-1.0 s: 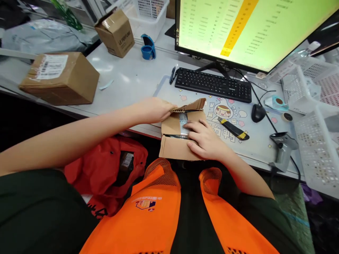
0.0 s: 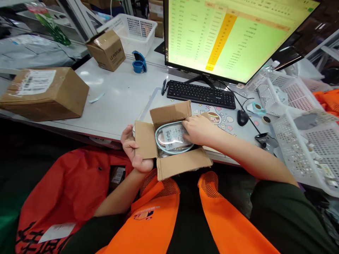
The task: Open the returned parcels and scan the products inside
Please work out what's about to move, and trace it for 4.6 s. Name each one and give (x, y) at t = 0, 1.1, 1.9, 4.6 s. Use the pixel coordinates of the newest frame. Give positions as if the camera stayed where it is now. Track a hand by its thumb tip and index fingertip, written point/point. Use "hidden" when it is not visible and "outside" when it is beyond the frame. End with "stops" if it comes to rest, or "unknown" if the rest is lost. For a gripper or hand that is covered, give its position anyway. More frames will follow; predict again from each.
small brown cardboard box: (174, 140) (185, 136) (182, 117) hidden
clear zip pouch with light blue trim: (173, 138) (183, 134) (177, 126) (237, 150)
left hand: (155, 140)/(153, 138) (156, 137)/(153, 134) (173, 143)/(161, 106) (235, 148)/(234, 147)
right hand: (184, 134)/(185, 129) (191, 123)/(191, 126) (187, 138)/(186, 129) (295, 189)/(292, 162)

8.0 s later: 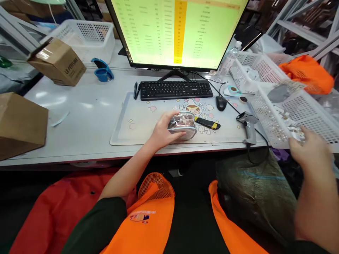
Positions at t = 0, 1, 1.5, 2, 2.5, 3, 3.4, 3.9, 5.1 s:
clear zip pouch with light blue trim: (182, 126) (171, 87) (172, 99) (170, 104) (170, 104) (175, 107) (164, 100) (175, 123) (178, 109)
beige adhesive bra pads: (182, 125) (170, 87) (170, 97) (171, 102) (171, 105) (176, 108) (164, 101) (171, 128) (178, 112)
left hand: (187, 135)/(180, 113) (166, 97)/(153, 85) (165, 111)/(169, 93) (163, 105)/(152, 85) (182, 120)/(164, 98) (185, 122)/(167, 103) (172, 108)/(144, 89) (153, 110)/(173, 107) (164, 103)/(168, 101)
right hand: (291, 138)/(289, 129) (194, 91)/(191, 84) (184, 94)/(174, 100) unknown

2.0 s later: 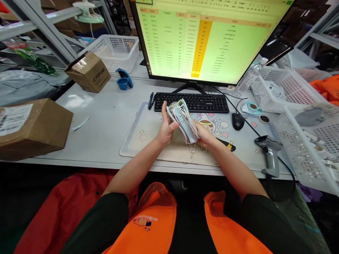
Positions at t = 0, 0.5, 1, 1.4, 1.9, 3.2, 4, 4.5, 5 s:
clear zip pouch with light blue trim: (183, 121) (183, 122) (188, 126) (178, 117) (186, 143) (190, 127) (192, 123) (192, 139) (182, 140)
beige adhesive bra pads: (184, 120) (184, 123) (188, 127) (177, 118) (182, 147) (190, 129) (203, 129) (222, 116) (203, 131)
left hand: (176, 124)/(167, 100) (194, 137)/(177, 116) (197, 141)/(180, 123) (185, 128)/(159, 105) (165, 131)/(185, 126) (177, 118)/(181, 116) (176, 116)/(181, 115) (184, 129)/(188, 126) (185, 137)/(189, 126)

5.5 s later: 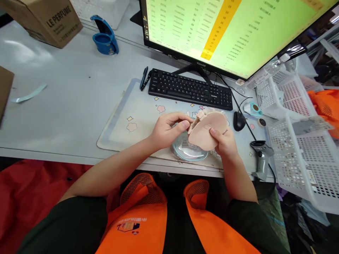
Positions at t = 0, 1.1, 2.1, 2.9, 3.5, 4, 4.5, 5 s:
clear zip pouch with light blue trim: (188, 146) (192, 140) (206, 139) (209, 142) (204, 144) (200, 144) (181, 214) (164, 218)
beige adhesive bra pads: (208, 131) (255, 120) (234, 168) (215, 158) (203, 144) (198, 142) (182, 214) (167, 221)
left hand: (192, 124)/(193, 124) (183, 164)/(198, 142) (202, 142)/(200, 125) (205, 151)/(203, 134) (201, 157)/(204, 141) (194, 137)/(186, 123) (177, 211)/(168, 178) (166, 213)/(166, 187)
right hand: (210, 128)/(208, 121) (251, 129)/(256, 123) (227, 181)/(227, 173) (205, 168)/(212, 160) (191, 159)/(187, 154) (211, 158)/(212, 140) (201, 195)/(196, 196) (191, 223)/(192, 228)

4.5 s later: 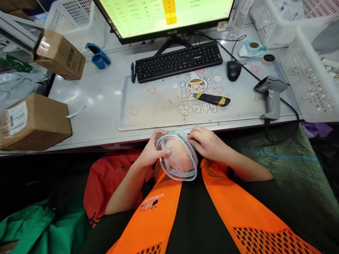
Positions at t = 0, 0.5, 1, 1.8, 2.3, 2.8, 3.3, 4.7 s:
clear zip pouch with light blue trim: (177, 155) (171, 164) (177, 162) (155, 162) (158, 132) hidden hidden hidden
beige adhesive bra pads: (177, 155) (172, 164) (178, 161) (156, 162) (160, 130) hidden hidden hidden
left hand: (171, 152)/(164, 135) (167, 157)/(168, 144) (137, 161)/(146, 160) (140, 145)/(141, 140) (138, 125)/(137, 123) unknown
right hand: (189, 139)/(188, 141) (194, 165)/(197, 169) (202, 146)/(198, 152) (177, 171)/(179, 173) (182, 148)/(182, 133) unknown

